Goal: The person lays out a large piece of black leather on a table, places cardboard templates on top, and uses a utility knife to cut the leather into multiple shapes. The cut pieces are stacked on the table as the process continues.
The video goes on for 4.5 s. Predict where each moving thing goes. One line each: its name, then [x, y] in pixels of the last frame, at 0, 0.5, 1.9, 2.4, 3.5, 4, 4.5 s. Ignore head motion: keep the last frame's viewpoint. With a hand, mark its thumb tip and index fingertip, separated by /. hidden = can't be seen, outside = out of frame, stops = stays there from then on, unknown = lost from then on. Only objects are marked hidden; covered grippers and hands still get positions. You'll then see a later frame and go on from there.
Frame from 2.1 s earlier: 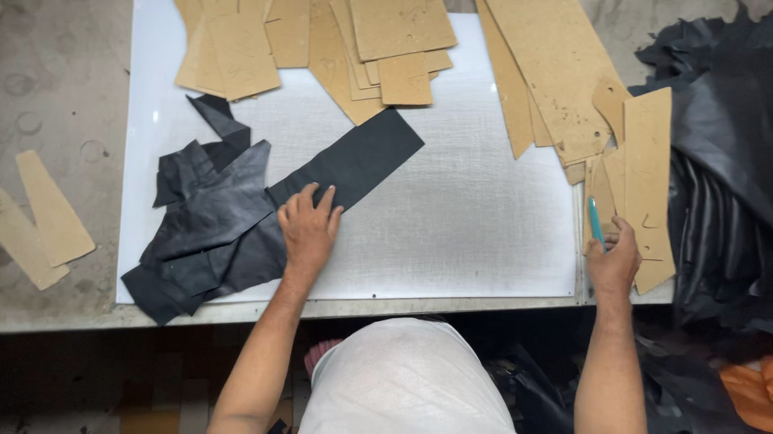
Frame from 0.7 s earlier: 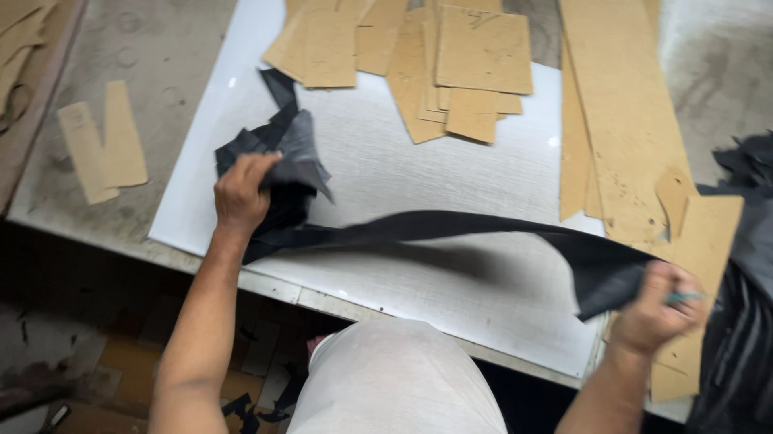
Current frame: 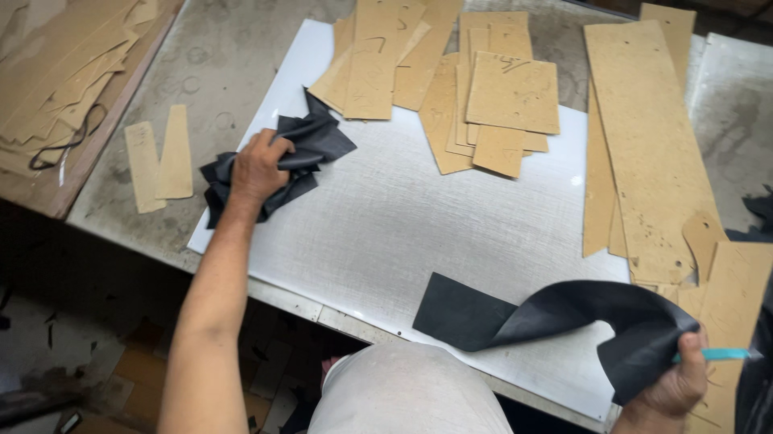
teal utility knife: [725, 354] outside [607, 275] [597, 287] [596, 337] [587, 336] [579, 358]
long black leather strip: [574, 304] [676, 329] [421, 259] [424, 232] stops
long rectangular cardboard template: hidden hidden [631, 211] [600, 193] [454, 267] [413, 257] [399, 254]
left hand: [287, 155]/[293, 144] [459, 333]/[471, 323] [315, 211]/[307, 179] [535, 385]/[568, 332] [269, 217]/[246, 192] [287, 250]/[282, 225] [276, 249]/[273, 232]
right hand: [684, 346]/[664, 322] outside [648, 242]/[633, 247] [611, 255]/[609, 249] [581, 324]/[590, 313] [575, 331]/[597, 321] [551, 345]/[564, 336]

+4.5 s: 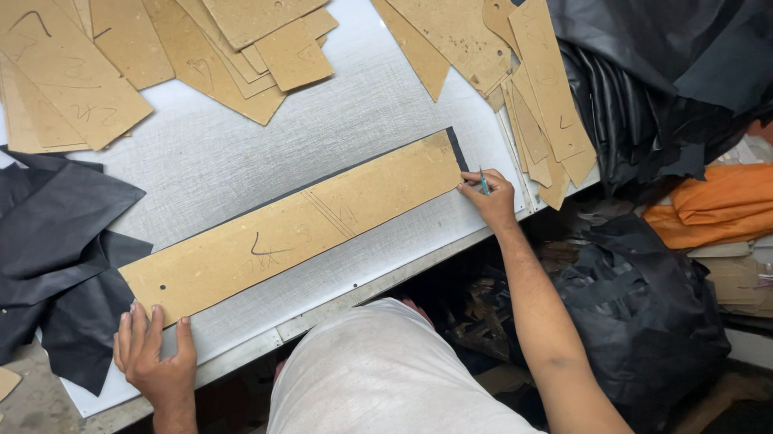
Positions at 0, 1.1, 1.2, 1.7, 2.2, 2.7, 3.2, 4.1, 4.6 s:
teal utility knife: [484, 183] [457, 159] [468, 190] [491, 169] [509, 131] [512, 148] [515, 169] stops
long black leather strip: [302, 189] [302, 189] [302, 189] [302, 189] [302, 189] [332, 208] [326, 213] [295, 220] [236, 253]
long rectangular cardboard template: [296, 227] [291, 229] [291, 230] [289, 233] [316, 233] outside outside stops
pair of narrow tapered cardboard templates: outside outside outside outside outside outside outside outside [331, 216]
left hand: [182, 325]/[160, 315] [435, 196]/[437, 152] [437, 195]/[439, 151] [440, 195]/[438, 153] [279, 276]/[227, 246] outside outside outside [299, 263]/[285, 226]
right hand: [460, 187]/[463, 173] [457, 176]/[451, 161] [467, 204]/[462, 185] [489, 180]/[492, 160] [495, 135]/[506, 116] [449, 149]/[472, 139] [435, 154]/[444, 153] [349, 203]/[365, 176] [322, 241]/[327, 210]

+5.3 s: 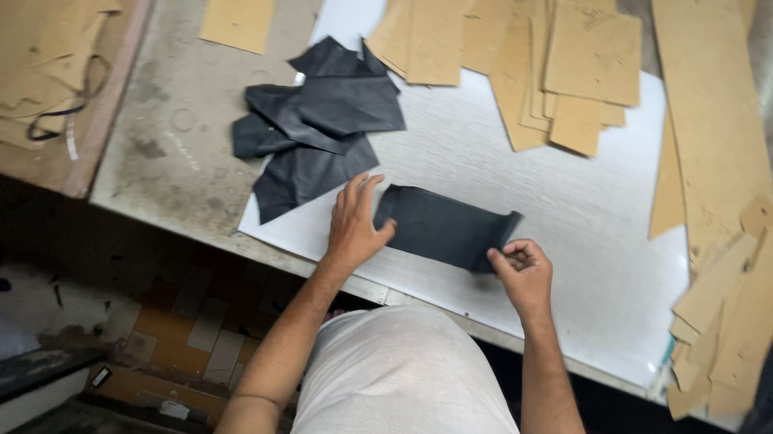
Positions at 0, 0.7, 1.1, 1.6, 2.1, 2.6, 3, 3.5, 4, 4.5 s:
long black leather strip: [447, 229] [188, 150] [186, 158] stops
flared trapezoid black leather piece: [353, 105] [340, 103] [371, 128] [464, 241] [496, 240] [495, 241] [496, 243] [497, 242] [498, 241] [516, 234]
flared trapezoid cardboard template: hidden hidden hidden hidden hidden outside outside outside outside [436, 74]
wide rectangular cardboard template: hidden hidden [492, 16] [492, 16] outside outside outside outside outside hidden
slightly curved cardboard template marked 7: [435, 42] [435, 42] [435, 42] [435, 42] [490, 12] [598, 1] stops
left hand: [389, 225]/[379, 179] [154, 170]/[125, 144] [352, 160]/[351, 126] [416, 89]/[414, 60] [453, 66]/[442, 42] outside/[391, 3] [420, 31]/[385, 7] outside outside [390, 90]/[391, 68]
right hand: [489, 245]/[500, 246] [358, 84]/[372, 67] [414, 144]/[423, 148] [501, 235]/[525, 212] [540, 254]/[548, 244] [537, 255]/[544, 247] [539, 254]/[545, 248] [540, 256]/[544, 250] [535, 255]/[544, 248] [564, 262]/[586, 245]

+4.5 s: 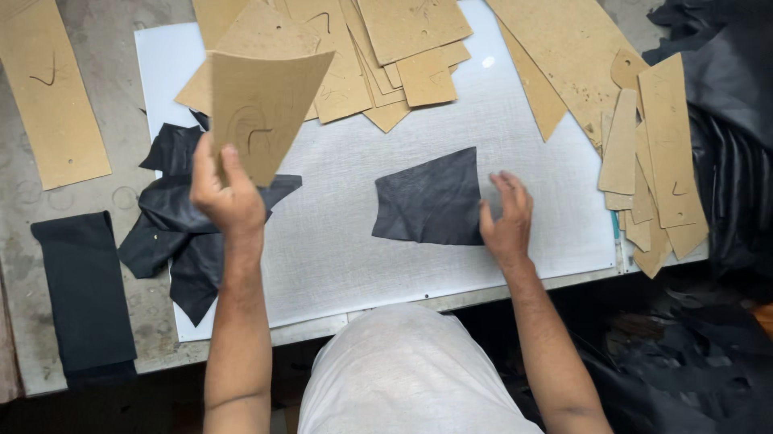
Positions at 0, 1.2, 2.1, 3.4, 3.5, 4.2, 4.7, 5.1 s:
teal utility knife: [615, 225] [615, 225] [615, 225] [615, 225] [615, 225] [613, 222] [627, 244] [563, 250]
flared trapezoid black leather piece: [432, 201] [426, 199] [490, 231] [490, 226] [493, 232] stops
flared trapezoid cardboard template: [263, 111] [573, 161] [429, 199] stops
left hand: [227, 149]/[215, 131] [491, 273]/[488, 213] [373, 237]/[377, 227] [370, 239]/[373, 233] [370, 240]/[373, 232] [458, 247]/[460, 218] [463, 251]/[463, 219] [465, 253]/[465, 221]
right hand: [485, 202]/[492, 179] [595, 232]/[601, 219] [489, 252]/[490, 240] [489, 250]/[488, 242] [502, 252]/[502, 242] [617, 232]/[617, 227] [639, 264]/[639, 252] [562, 243]/[564, 228]

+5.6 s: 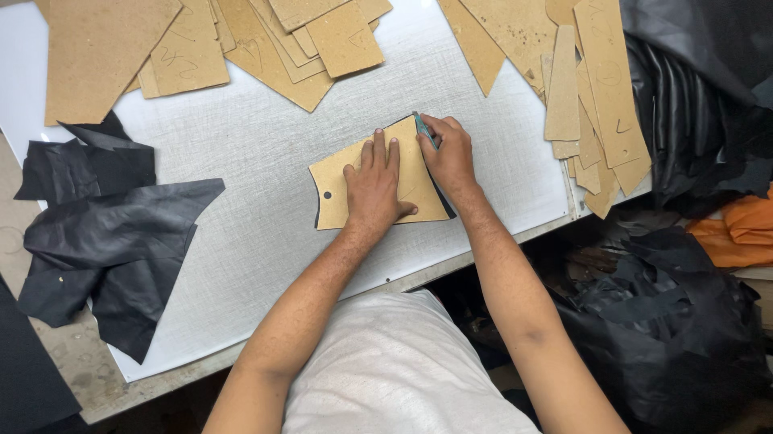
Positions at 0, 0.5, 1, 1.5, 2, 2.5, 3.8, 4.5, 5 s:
teal utility knife: [424, 130] [431, 130] [422, 129] [455, 230] [476, 215] [494, 259] [447, 171] [459, 187] [460, 185]
flared trapezoid black leather piece: [446, 206] [446, 206] [446, 206] [446, 206] [282, 124] [154, 72] stops
flared trapezoid cardboard template: [376, 178] [375, 177] [375, 176] [374, 177] [341, 139] [161, 94] stops
narrow black leather piece with pointed end: [127, 215] [127, 215] [127, 215] [127, 215] [127, 215] [125, 219] [358, 207] [373, 205] [373, 205]
left hand: [414, 217]/[392, 140] [413, 216]/[395, 141] [412, 218]/[394, 141] [411, 217]/[394, 141] [357, 126]/[368, 121] [220, 192]/[188, 170] [310, 131]/[289, 103] [325, 35]/[274, 29] [332, 26]/[269, 11]
right hand: [420, 136]/[422, 116] [427, 138]/[428, 121] [422, 137]/[423, 116] [459, 243]/[453, 224] [459, 227]/[474, 200] [479, 275]/[482, 266] [423, 176]/[423, 168] [441, 182]/[435, 177] [442, 180]/[436, 175]

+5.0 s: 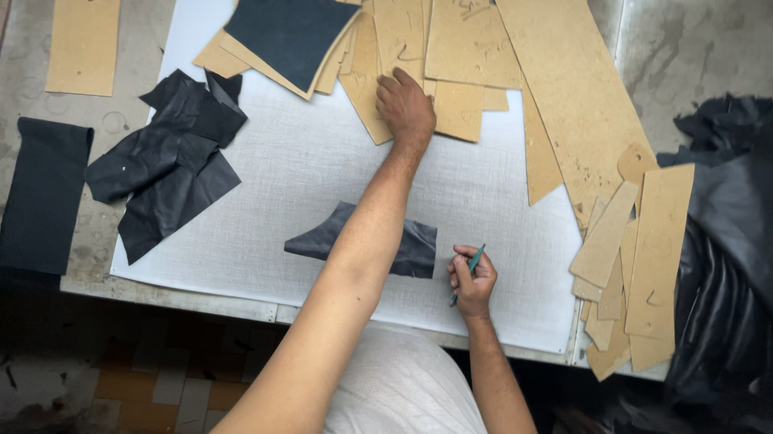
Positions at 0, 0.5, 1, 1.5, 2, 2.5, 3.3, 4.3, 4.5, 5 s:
teal utility knife: [471, 268] [459, 256] [467, 275] [493, 291] [457, 284] [455, 292] [358, 206] [527, 276] [532, 269] [518, 270]
narrow black leather piece with pointed end: [393, 245] [379, 240] [320, 242] [330, 233] [353, 272] [342, 209] [342, 209] [386, 211] [405, 72] [393, 70]
cardboard template with curved pointed end: hidden hidden [407, 222] [435, 241] [388, 238] [387, 243] [383, 253] [415, 222] [463, 99] [443, 88]
left hand: [430, 93]/[389, 61] [358, 53]/[354, 62] [424, 218]/[440, 206] [320, 281]/[310, 242] [303, 253]/[310, 244] [304, 256]/[310, 246] [370, 270]/[361, 232] [376, 199]/[382, 197] [390, 149]/[396, 115] [258, 196]/[245, 177]
right hand: [459, 257]/[456, 250] [451, 252]/[446, 234] [465, 240]/[456, 235] [476, 273]/[484, 260] [436, 277]/[444, 266] [436, 282]/[439, 275] [357, 211]/[354, 201] [545, 251]/[547, 241] [546, 248]/[548, 240] [520, 244]/[530, 231]

